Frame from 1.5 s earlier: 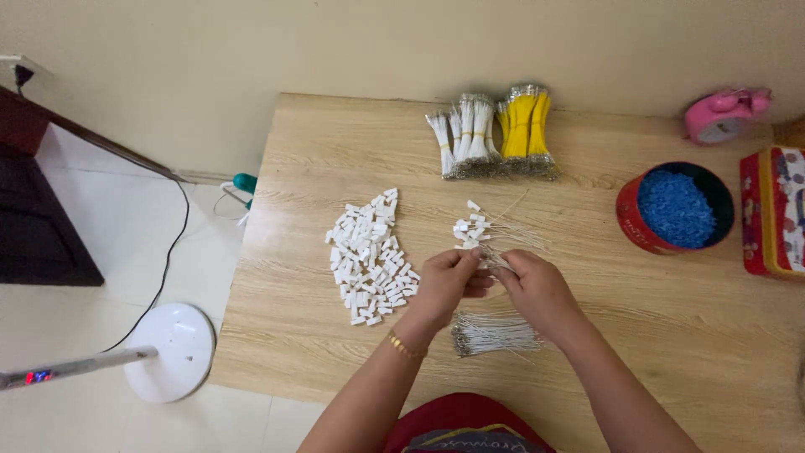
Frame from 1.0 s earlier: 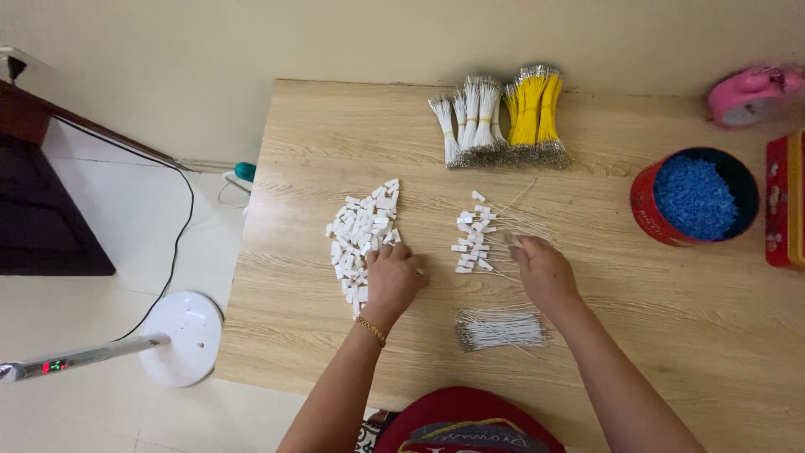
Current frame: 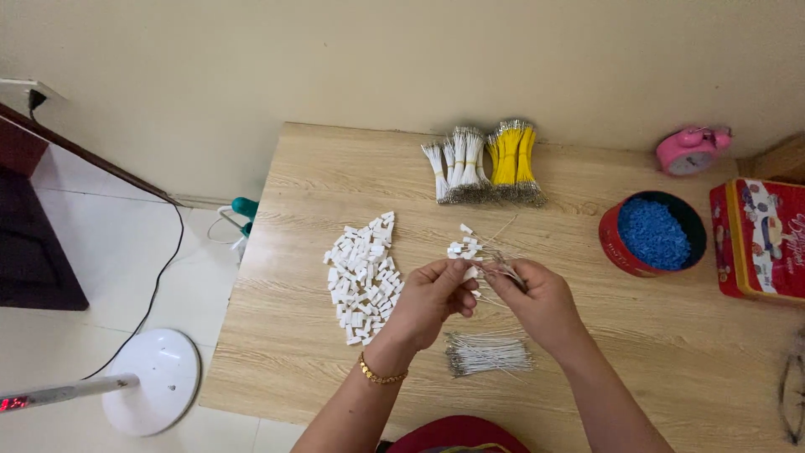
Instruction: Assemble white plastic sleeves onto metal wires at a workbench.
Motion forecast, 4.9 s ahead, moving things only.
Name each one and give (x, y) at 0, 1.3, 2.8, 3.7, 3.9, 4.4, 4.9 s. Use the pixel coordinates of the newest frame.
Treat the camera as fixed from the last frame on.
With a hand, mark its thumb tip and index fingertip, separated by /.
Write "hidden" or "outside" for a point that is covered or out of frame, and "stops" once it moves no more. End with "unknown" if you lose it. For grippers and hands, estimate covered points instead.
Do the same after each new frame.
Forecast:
small bunch of white wires: (507, 269) (491, 271) (506, 274) (506, 285) (504, 290) (496, 285) (494, 282)
left hand: (459, 261)/(471, 269) (459, 257)/(468, 270) (442, 270)/(450, 270) (452, 263)/(467, 273) (456, 265)/(468, 275) (459, 262)/(466, 272) (464, 264)/(467, 277)
right hand: (494, 281)/(493, 275) (488, 286)/(485, 286) (489, 289)/(486, 282) stops

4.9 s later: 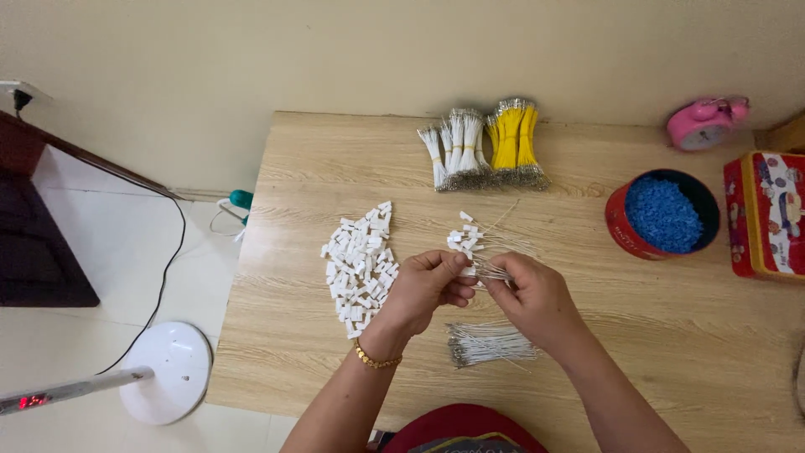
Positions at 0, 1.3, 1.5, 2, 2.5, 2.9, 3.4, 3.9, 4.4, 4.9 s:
small bunch of white wires: (493, 271) (494, 258) (499, 256) (504, 256) (495, 263) (499, 263) (491, 265) (492, 260) (482, 274) (493, 255)
left hand: (462, 253)/(466, 265) (411, 301)/(408, 300) (417, 305)/(411, 303) (450, 267)/(457, 257) (461, 259)/(469, 261) (438, 244)/(447, 239) (449, 248)/(453, 247) (451, 251)/(453, 255) (413, 275)/(411, 261) (406, 287)/(406, 292)
right hand: (489, 285)/(488, 277) (491, 267)/(490, 268) (494, 263)/(490, 267) (489, 262)/(485, 268) (477, 275)/(479, 270) (483, 272)/(483, 268) (479, 272)/(482, 275) (483, 266)/(481, 271) (487, 282)/(480, 276) (490, 266)/(490, 256)

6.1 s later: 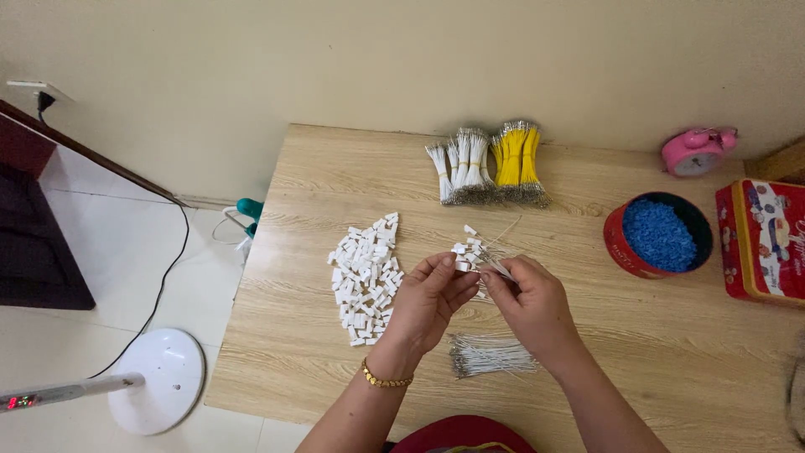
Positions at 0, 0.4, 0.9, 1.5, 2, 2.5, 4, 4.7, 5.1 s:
small bunch of white wires: (499, 268) (498, 264) (486, 268) (492, 257) (502, 265) (484, 275) (488, 269) (480, 267) (489, 269)
left hand: (445, 258)/(450, 258) (454, 262)/(455, 262) (457, 265)/(455, 265) (427, 279)/(424, 270) (444, 261)/(449, 255) (438, 260)/(441, 253) (450, 269)/(460, 262) (447, 262)/(450, 253) (408, 331)/(402, 313)
right hand: (485, 277)/(486, 275) (486, 274)/(485, 267) (479, 276)/(480, 280) (492, 267)/(489, 259) (481, 277)/(480, 265) (473, 284)/(473, 282) (487, 283)/(477, 275) (475, 275)/(473, 270) (490, 278)/(485, 273)

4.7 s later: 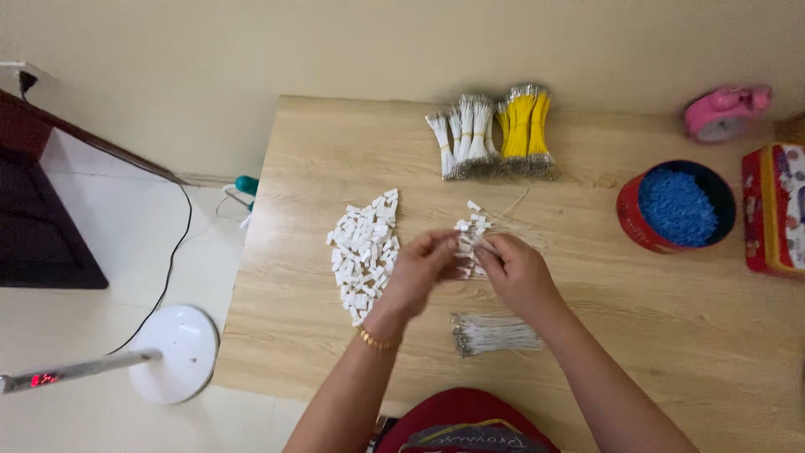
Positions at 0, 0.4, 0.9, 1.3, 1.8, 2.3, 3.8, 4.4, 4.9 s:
small bunch of white wires: (487, 245) (496, 247) (498, 246) (503, 251) (512, 247) (513, 247) (485, 272) (493, 247) (496, 257)
white plastic sleeve: hidden hidden hidden (476, 252) (470, 246) (466, 252) (469, 274) hidden hidden
left hand: (451, 241)/(455, 231) (416, 311)/(408, 293) (456, 259)/(463, 250) (471, 257)/(475, 252) (465, 249)/(465, 241) (454, 248)/(462, 246) (466, 271)/(463, 271) (404, 264)/(400, 262) (427, 255)/(425, 247)
right hand: (481, 254)/(479, 248) (497, 256)/(493, 251) (490, 254)/(489, 251) (483, 264)/(484, 258) (490, 263)/(489, 252) (488, 267)/(491, 259) (483, 281)/(481, 279) (495, 256)/(490, 248) (483, 268)/(480, 260)

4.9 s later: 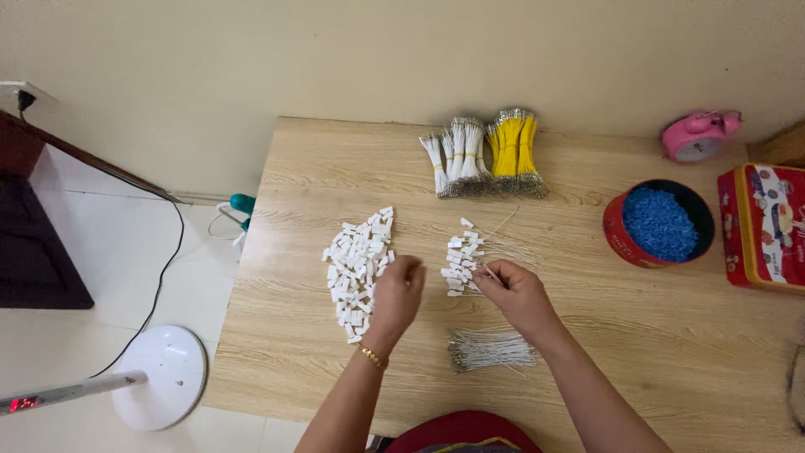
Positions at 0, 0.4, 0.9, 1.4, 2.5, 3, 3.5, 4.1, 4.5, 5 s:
small bunch of white wires: (492, 273) (496, 271) (496, 277) (491, 272) (477, 267) (486, 262) (495, 274) (490, 276) (479, 281) (479, 284)
left hand: (423, 271)/(421, 263) (449, 270)/(456, 256) (447, 269)/(457, 259) (451, 266)/(459, 261) (413, 279)/(404, 265) (441, 263)/(450, 259) (446, 263)/(455, 262) (431, 256)/(449, 261) (440, 260)/(453, 265) (440, 267)/(453, 274)

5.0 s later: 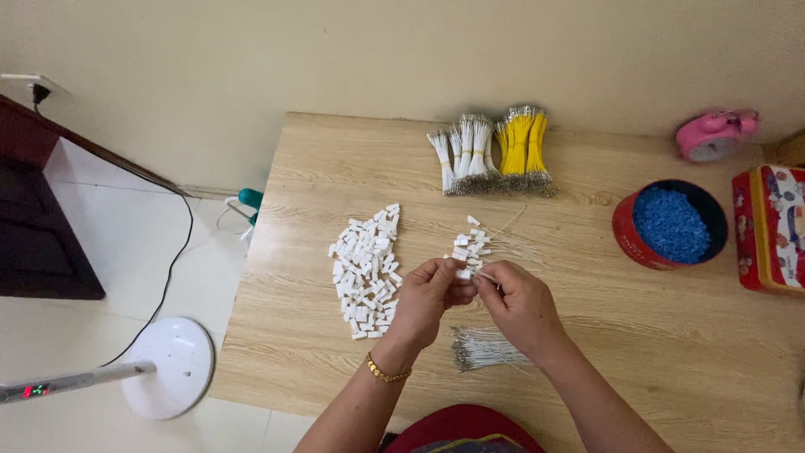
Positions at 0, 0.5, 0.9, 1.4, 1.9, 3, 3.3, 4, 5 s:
small bunch of white wires: (488, 277) (487, 272) (488, 265) (499, 266) (504, 268) (495, 273) (488, 267) (487, 264) (499, 282)
white plastic sleeve: hidden hidden hidden (476, 263) (457, 257) (469, 265) (467, 263) hidden hidden
left hand: (449, 260)/(461, 267) (392, 276)/(392, 265) (410, 284)/(408, 278) (468, 264)/(473, 256) (445, 247)/(453, 238) (455, 253)/(457, 254) (455, 255)/(455, 259) (399, 289)/(401, 280) (447, 268)/(449, 257)
right hand: (481, 281)/(478, 280) (493, 283)/(487, 274) (489, 277)/(484, 271) (486, 275)/(483, 263) (490, 272)/(487, 270) (481, 275)/(480, 277) (479, 272)/(477, 272) (490, 272)/(485, 266) (484, 284)/(482, 277)

